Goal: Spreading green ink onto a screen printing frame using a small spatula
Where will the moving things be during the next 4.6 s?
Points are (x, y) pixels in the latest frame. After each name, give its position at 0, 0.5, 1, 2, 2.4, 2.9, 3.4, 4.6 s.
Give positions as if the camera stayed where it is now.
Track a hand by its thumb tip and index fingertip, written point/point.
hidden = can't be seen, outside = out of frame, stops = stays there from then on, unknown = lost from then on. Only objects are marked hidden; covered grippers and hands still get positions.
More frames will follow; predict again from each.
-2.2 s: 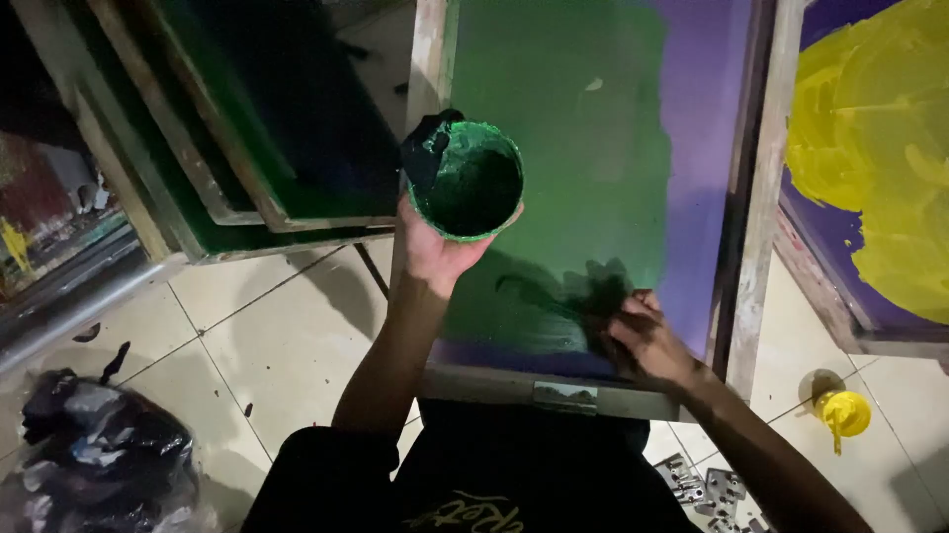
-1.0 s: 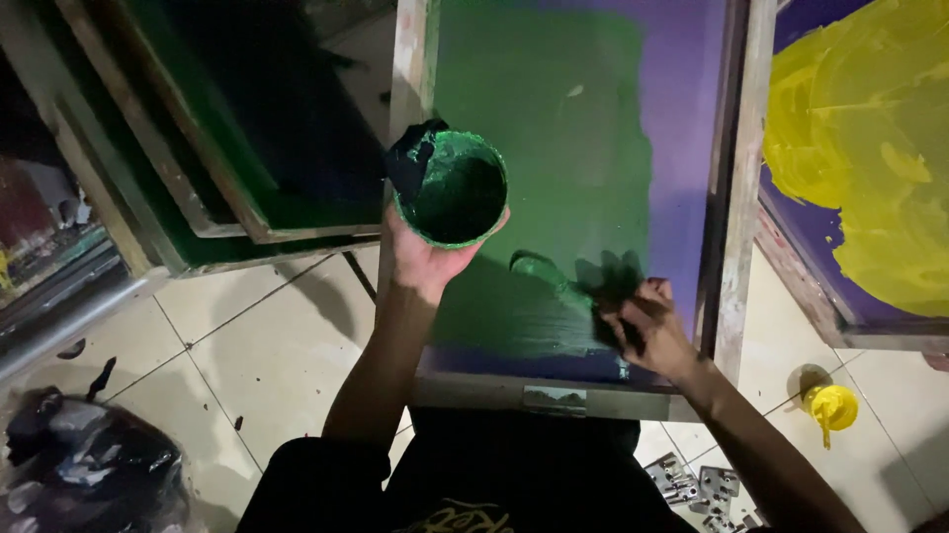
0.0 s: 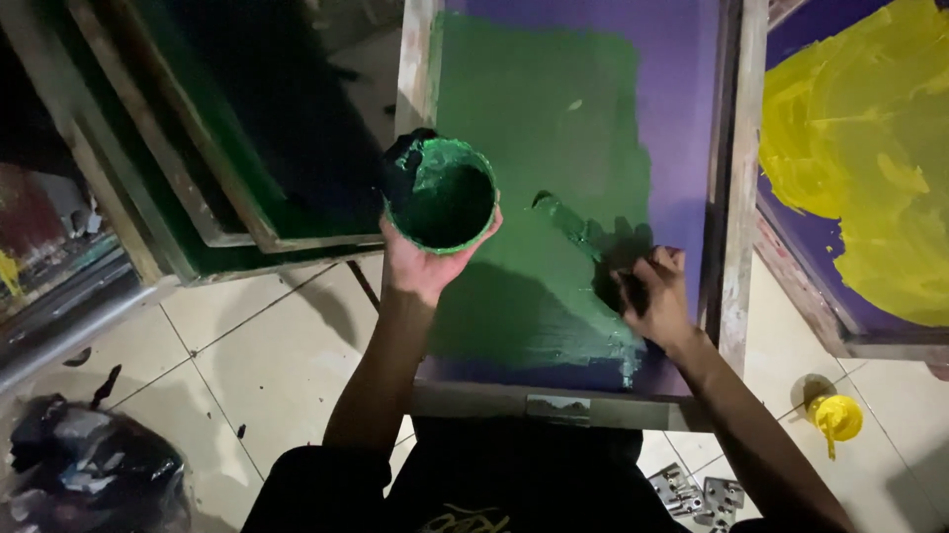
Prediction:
green ink cup: (440, 197) (450, 199) (442, 201) (464, 193) (527, 217) (551, 240) (544, 231) (497, 206)
small ink-covered spatula: (590, 249) (570, 315) (631, 276) (594, 352) (715, 278) (681, 316) (647, 296) (727, 415)
left hand: (405, 170)/(449, 163) (414, 172)/(459, 166) (409, 174)/(456, 171) (427, 173)/(469, 172) (466, 201)/(521, 177) (494, 196)/(537, 191) (498, 196)/(539, 194) (466, 185)/(503, 174)
right hand: (623, 297)/(630, 284) (614, 330)/(622, 310) (658, 317)/(660, 306) (630, 374)/(637, 375) (746, 320)/(746, 305) (727, 355)/(722, 344) (713, 338)/(686, 323) (765, 456)/(760, 426)

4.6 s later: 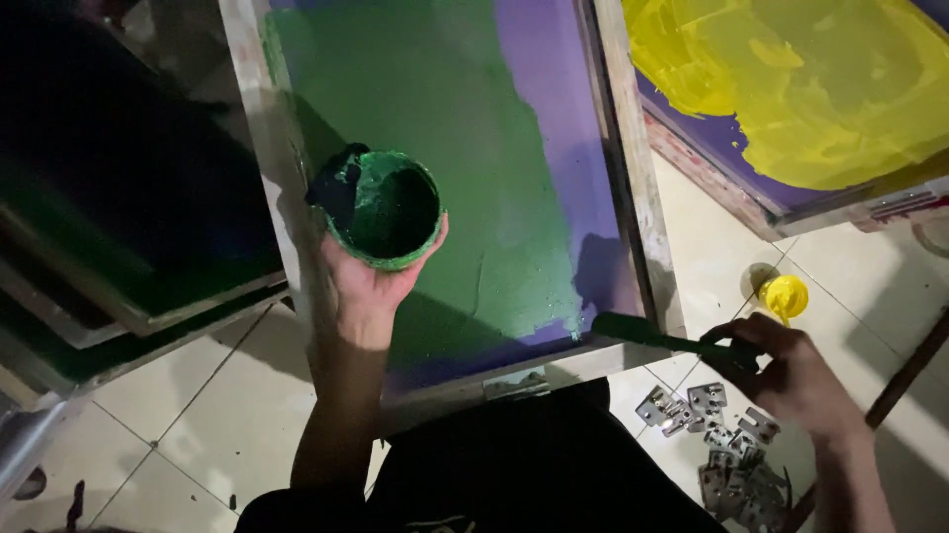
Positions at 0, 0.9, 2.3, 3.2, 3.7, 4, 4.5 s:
green ink cup: (384, 210) (418, 222) (402, 226) (381, 227) (329, 222) (328, 226) (284, 239)
small ink-covered spatula: (670, 342) (617, 375) (583, 322) (553, 115) (557, 252) (528, 185) (568, 169)
left hand: (340, 201)/(382, 175) (382, 225)/(430, 194) (361, 233)/(417, 195) (325, 224)/(386, 196) (288, 224)/(348, 187) (280, 240)/(344, 191) (238, 254)/(304, 197)
right hand: (712, 370)/(701, 343) (636, 400)/(639, 400) (640, 363)/(630, 343) (564, 154)/(575, 137) (580, 290)/(582, 279) (546, 208)/(560, 214) (617, 178)/(599, 162)

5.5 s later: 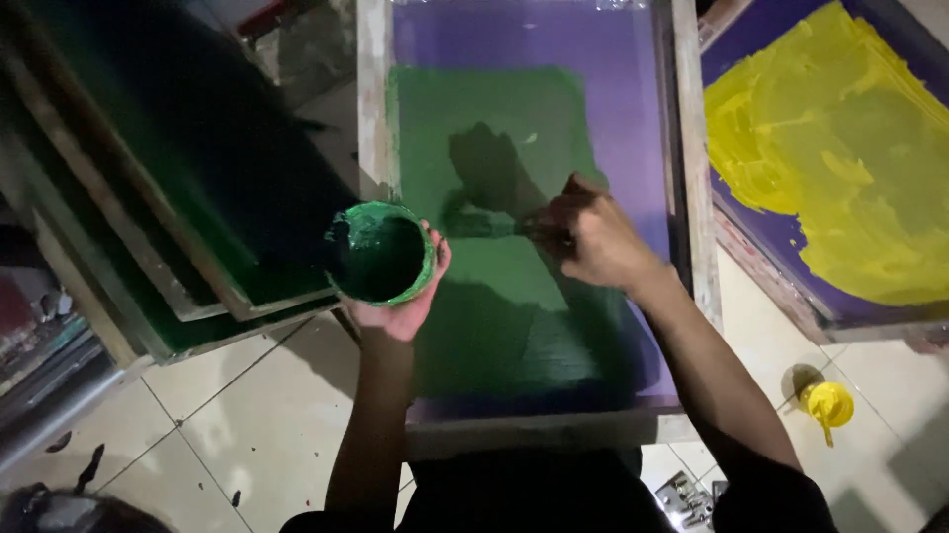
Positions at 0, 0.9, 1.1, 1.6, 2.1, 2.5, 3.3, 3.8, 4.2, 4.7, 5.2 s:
green ink cup: (381, 255) (332, 254) (323, 265) (336, 265) (332, 265) (334, 267) (347, 267) (341, 266) (344, 263) (340, 271) (336, 269)
small ink-covered spatula: (507, 228) (498, 246) (490, 216) (478, 134) (466, 181) (469, 245) (520, 158) (532, 135) (496, 175) (487, 217) (488, 213)
left hand: (334, 278)/(396, 223) (286, 287)/(355, 219) (282, 299)/(345, 225) (285, 274)/(340, 230) (287, 267)/(342, 224) (286, 281)/(350, 224) (297, 295)/(357, 227) (286, 287)/(345, 230) (290, 293)/(350, 227) (307, 293)/(350, 227) (287, 305)/(342, 227)
right hand: (554, 250)/(553, 234) (536, 277)/(540, 263) (536, 245)/(513, 206) (534, 184)/(524, 143) (519, 216)/(513, 197) (527, 279)/(518, 255) (563, 196)/(563, 189) (566, 191)/(571, 154) (535, 219)/(536, 199) (524, 230)/(524, 229) (518, 229)/(526, 228)

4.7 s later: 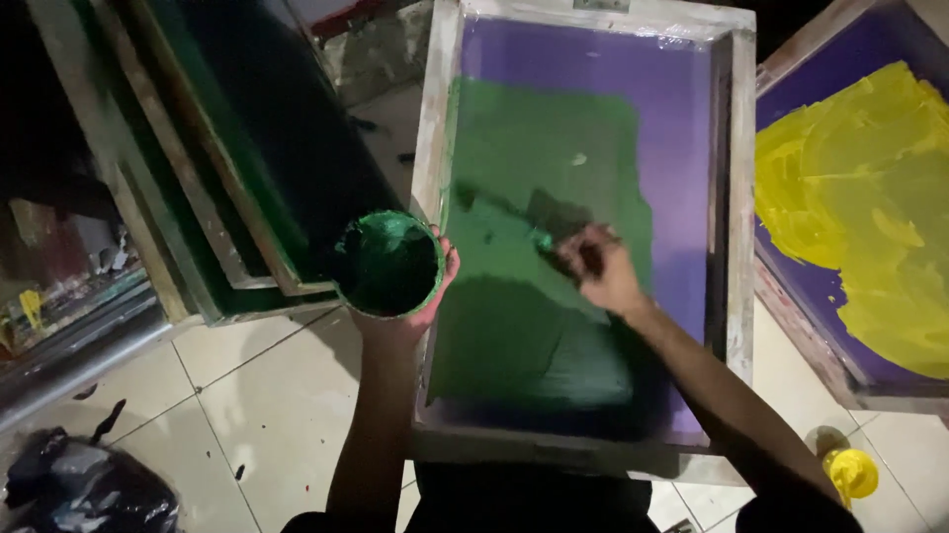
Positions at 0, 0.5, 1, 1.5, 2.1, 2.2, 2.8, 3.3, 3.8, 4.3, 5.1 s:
green ink cup: (389, 264) (385, 261) (407, 260) (440, 256) (442, 259) (440, 258) (444, 260) (461, 272) (589, 301) (560, 281) (563, 275)
small ink-covered spatula: (531, 232) (532, 229) (598, 278) (621, 327) (589, 389) (585, 396) (634, 363) (627, 389) (718, 320) (729, 350) (671, 360)
left hand: (355, 280)/(404, 224) (335, 289)/(398, 222) (360, 271)/(428, 226) (391, 257)/(460, 228) (393, 261)/(462, 229) (397, 254)/(465, 230) (399, 261)/(468, 230) (422, 265)/(488, 241) (517, 283)/(572, 255) (512, 257)/(550, 252) (518, 250)/(550, 242)
right hand: (565, 250)/(565, 249) (560, 248)/(568, 248) (633, 309)/(629, 307) (651, 380)/(664, 363) (645, 406)/(657, 402) (647, 408)/(659, 393) (671, 421)/(676, 398) (669, 415)/(674, 422) (763, 371)/(758, 367) (782, 394)/(771, 376) (779, 407)/(717, 388)

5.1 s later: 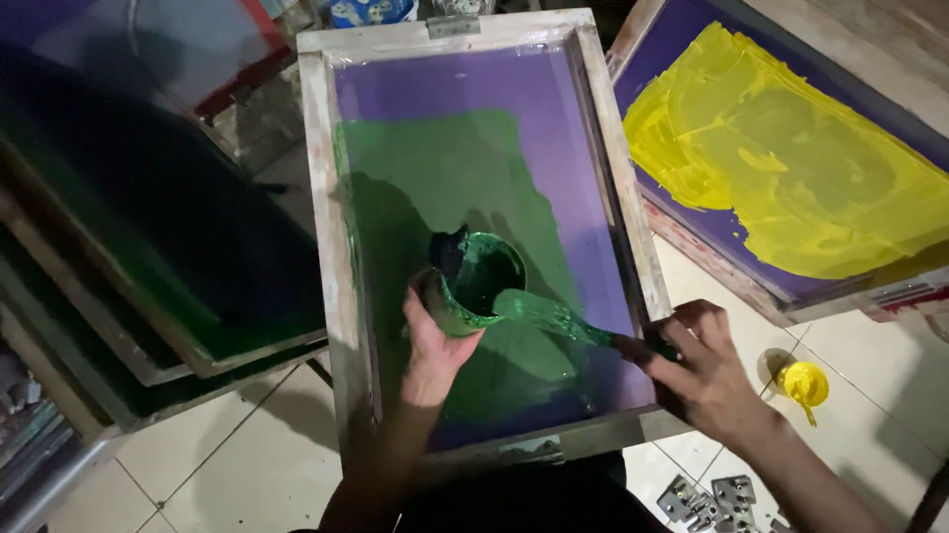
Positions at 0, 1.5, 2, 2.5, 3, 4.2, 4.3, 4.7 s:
green ink cup: (476, 281) (409, 281) (405, 284) (398, 279) (392, 278) (370, 282) stops
small ink-covered spatula: (586, 330) (602, 393) (560, 405) (533, 413) (471, 428) (551, 388) (540, 391) (572, 379)
left hand: (427, 269)/(456, 254) (357, 281)/(390, 242) (348, 281)/(383, 250) (343, 282)/(382, 251) (336, 282)/(368, 248) (321, 282)/(349, 261) stops
right hand: (686, 344)/(626, 343) (652, 418)/(635, 389) (599, 438)/(587, 405) (582, 419)/(572, 416) (509, 447)/(511, 458) (590, 412)/(590, 401) (578, 418)/(569, 400) (610, 389)/(598, 382)

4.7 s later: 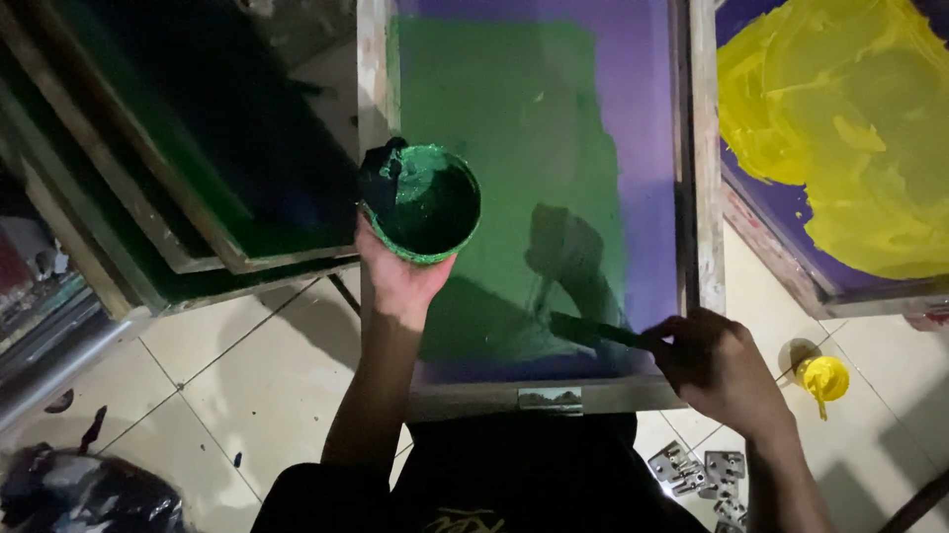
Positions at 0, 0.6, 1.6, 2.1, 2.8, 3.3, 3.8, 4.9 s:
green ink cup: (423, 203) (430, 202) (501, 223) (503, 222) (452, 202) (462, 208) (453, 207) (441, 205)
small ink-covered spatula: (615, 335) (547, 339) (653, 267) (616, 280) (652, 330) (568, 328) (654, 340) (649, 230)
left hand: (367, 192)/(403, 174) (371, 185)/(407, 170) (429, 198)/(474, 178) (428, 198)/(465, 178) (397, 182)/(435, 161) (403, 182)/(439, 161) (399, 187)/(434, 160) (387, 187)/(423, 161)
right hand: (655, 352)/(643, 342) (577, 382)/(579, 352) (723, 304)/(707, 296) (676, 300)/(667, 299) (699, 353)/(694, 341) (617, 374)/(613, 338) (696, 366)/(685, 344) (691, 299)/(711, 255)

